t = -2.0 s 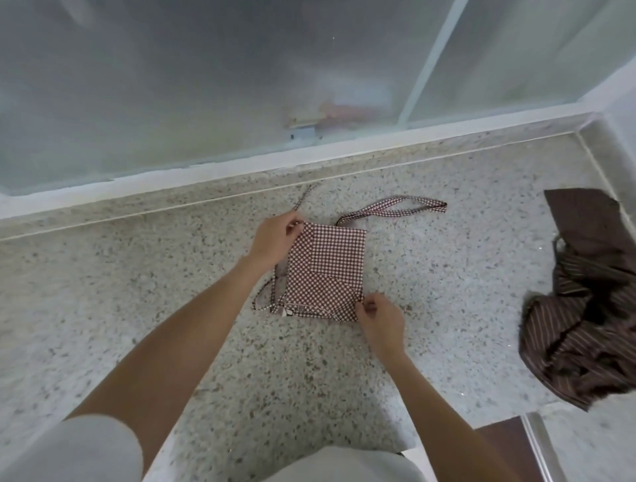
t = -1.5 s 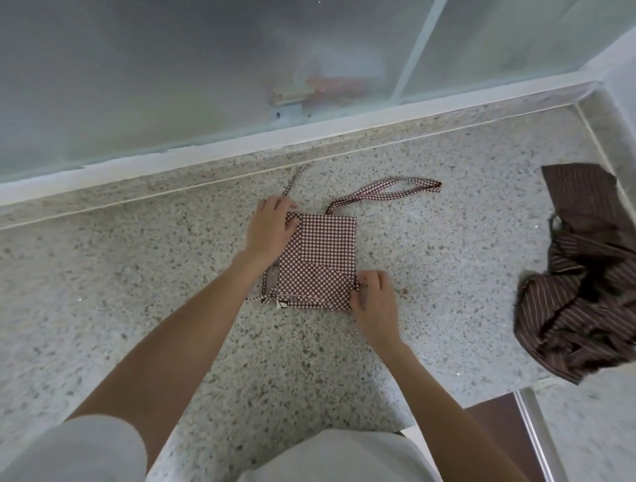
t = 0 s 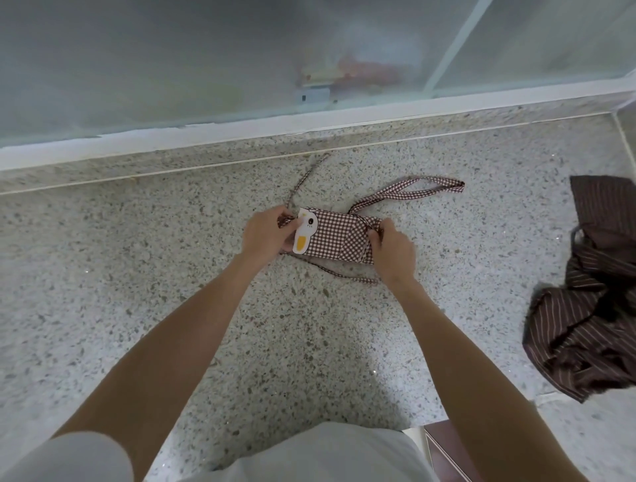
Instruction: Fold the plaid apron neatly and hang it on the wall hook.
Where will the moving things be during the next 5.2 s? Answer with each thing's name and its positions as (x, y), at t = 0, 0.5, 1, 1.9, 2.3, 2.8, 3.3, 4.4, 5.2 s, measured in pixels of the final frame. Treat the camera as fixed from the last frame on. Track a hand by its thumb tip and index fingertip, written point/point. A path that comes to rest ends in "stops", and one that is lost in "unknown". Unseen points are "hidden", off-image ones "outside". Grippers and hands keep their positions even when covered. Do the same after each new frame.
red and white plaid apron: (336, 237) (343, 250) (354, 248) (325, 267) (325, 261) (329, 296) (343, 260) (335, 314) (341, 285)
left hand: (302, 216)/(293, 221) (293, 245)/(295, 227) (332, 260)/(339, 235) (317, 281)/(313, 246) (313, 276)/(313, 242) (309, 305)/(313, 288) (301, 265)/(318, 259) (287, 316)/(295, 309) (309, 333)/(328, 338)
right hand: (374, 228)/(380, 232) (380, 247)/(387, 250) (380, 254)/(383, 231) (343, 274)/(345, 262) (345, 274)/(343, 246) (338, 308)/(343, 285) (362, 271)/(360, 260) (359, 343)/(352, 331) (363, 305)/(358, 287)

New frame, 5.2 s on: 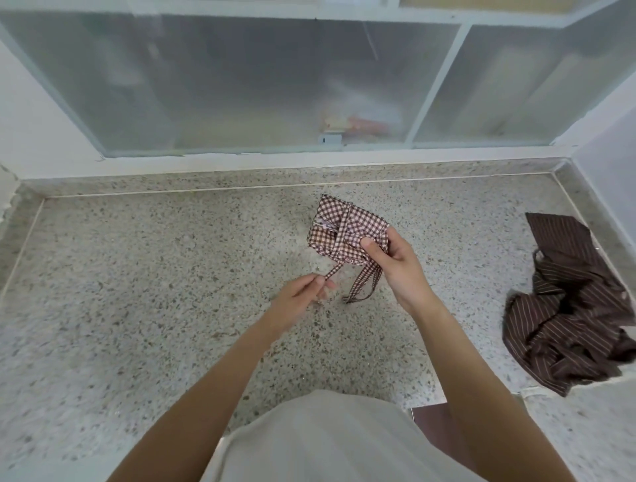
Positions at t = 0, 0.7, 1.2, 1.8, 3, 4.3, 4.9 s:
red and white plaid apron: (347, 234) (324, 267) (288, 237) (251, 255) (311, 229) (308, 265) (300, 273)
left hand: (322, 280)/(336, 285) (305, 252)/(306, 249) (276, 243)/(273, 241) (236, 261)/(234, 258) (291, 264)/(287, 259) (277, 257)/(282, 252) (287, 271)/(285, 266)
right hand: (362, 240)/(359, 227) (333, 267)/(337, 261) (296, 241)/(305, 237) (261, 257)/(257, 248) (313, 246)/(305, 237) (288, 250)/(297, 256) (292, 258)/(289, 256)

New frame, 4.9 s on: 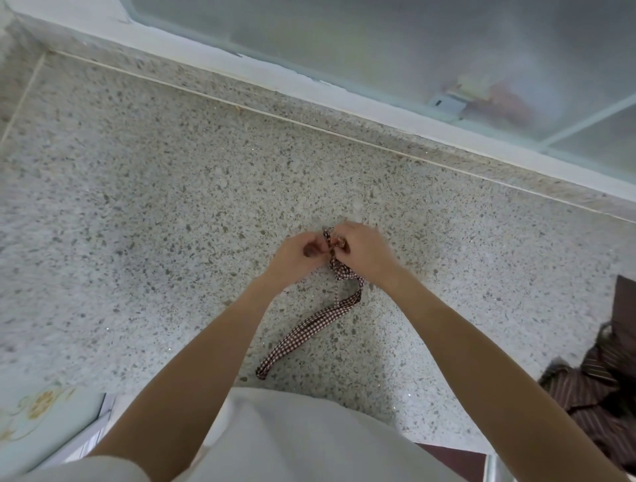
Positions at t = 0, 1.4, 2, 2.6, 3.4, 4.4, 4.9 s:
red and white plaid apron: (342, 266) (328, 263) (330, 263) (333, 264) (339, 254) (333, 265) (327, 258)
left hand: (327, 257)/(326, 252) (315, 244)/(312, 238) (279, 241)/(271, 246) (314, 261)/(308, 241) (311, 254)/(309, 259) (319, 257)/(319, 243) (315, 242)/(318, 236)
right hand: (338, 246)/(335, 241) (325, 255)/(329, 250) (323, 255)/(327, 250) (327, 254)/(331, 250) (340, 248)/(345, 242) (319, 244)/(325, 236) (324, 251)/(326, 247)

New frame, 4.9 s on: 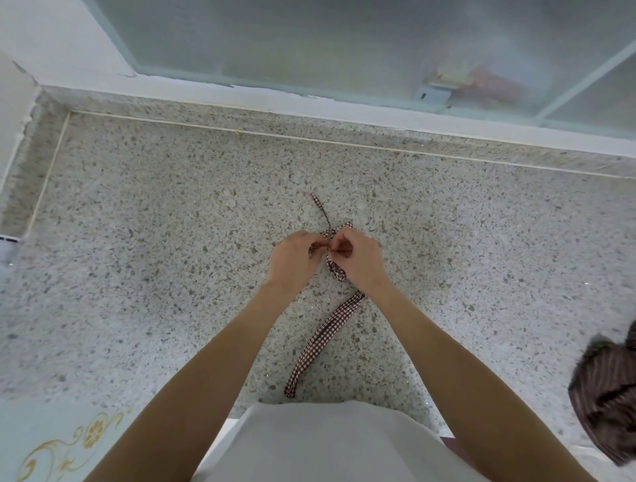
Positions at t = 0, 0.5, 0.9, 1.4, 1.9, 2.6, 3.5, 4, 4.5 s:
red and white plaid apron: (337, 260) (336, 251) (335, 250) (334, 249) (336, 255) (347, 251) outside outside hidden
left hand: (323, 246)/(326, 240) (326, 247)/(331, 256) (324, 253)/(329, 252) (316, 254)/(318, 256) (313, 259)/(314, 259) (331, 354)/(326, 320) outside unknown
right hand: (333, 253)/(334, 249) (335, 254)/(333, 244) (332, 257)/(334, 254) (340, 260)/(343, 258) (349, 264)/(350, 258) (344, 348)/(336, 329) outside unknown

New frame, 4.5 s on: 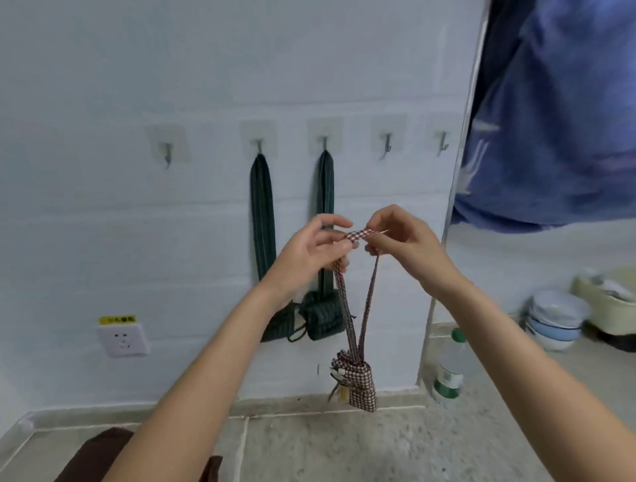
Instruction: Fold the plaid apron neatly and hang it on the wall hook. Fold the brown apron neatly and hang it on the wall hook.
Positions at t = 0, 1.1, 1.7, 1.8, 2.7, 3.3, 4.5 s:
red and white plaid apron: (355, 376) (376, 300) (377, 312) (377, 311) (382, 318) (382, 318) hidden
brown striped apron: (99, 457) (99, 457) (99, 457) (99, 457) (99, 457) outside outside
left hand: (349, 246)/(352, 227) (378, 215)/(368, 209) (387, 276)/(384, 277) (383, 275)/(380, 276) (295, 450)/(293, 439) outside outside
right hand: (365, 237)/(369, 232) (397, 222)/(395, 219) (384, 304)/(396, 299) (386, 305)/(397, 301) (322, 435)/(312, 425) outside/(169, 452) outside

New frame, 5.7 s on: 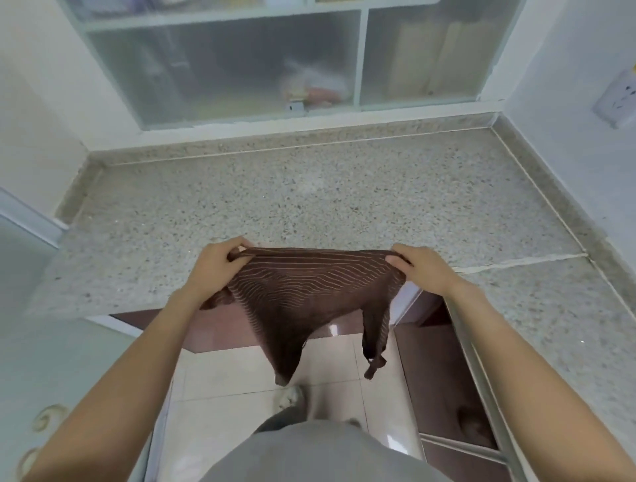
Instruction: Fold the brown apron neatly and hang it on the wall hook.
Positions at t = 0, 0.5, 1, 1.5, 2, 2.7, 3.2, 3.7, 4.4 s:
brown striped apron: (308, 293) (258, 256) (224, 186) (230, 181) (232, 200) (214, 199) (209, 197) (217, 197) (258, 189)
left hand: (252, 256)/(255, 255) (171, 195)/(162, 196) (138, 109)/(139, 118) (176, 123)/(172, 125) (218, 167)/(205, 156) (234, 182)/(231, 171) (266, 219)/(268, 196) (266, 222)/(269, 197) (330, 207)/(316, 191)
right hand: (387, 257)/(395, 267) (342, 173)/(345, 179) (290, 95)/(299, 98) (286, 109)/(297, 116) (261, 172)/(271, 159) (279, 194)/(289, 190) (271, 220)/(288, 223) (341, 198)/(344, 201) (341, 201)/(350, 201)

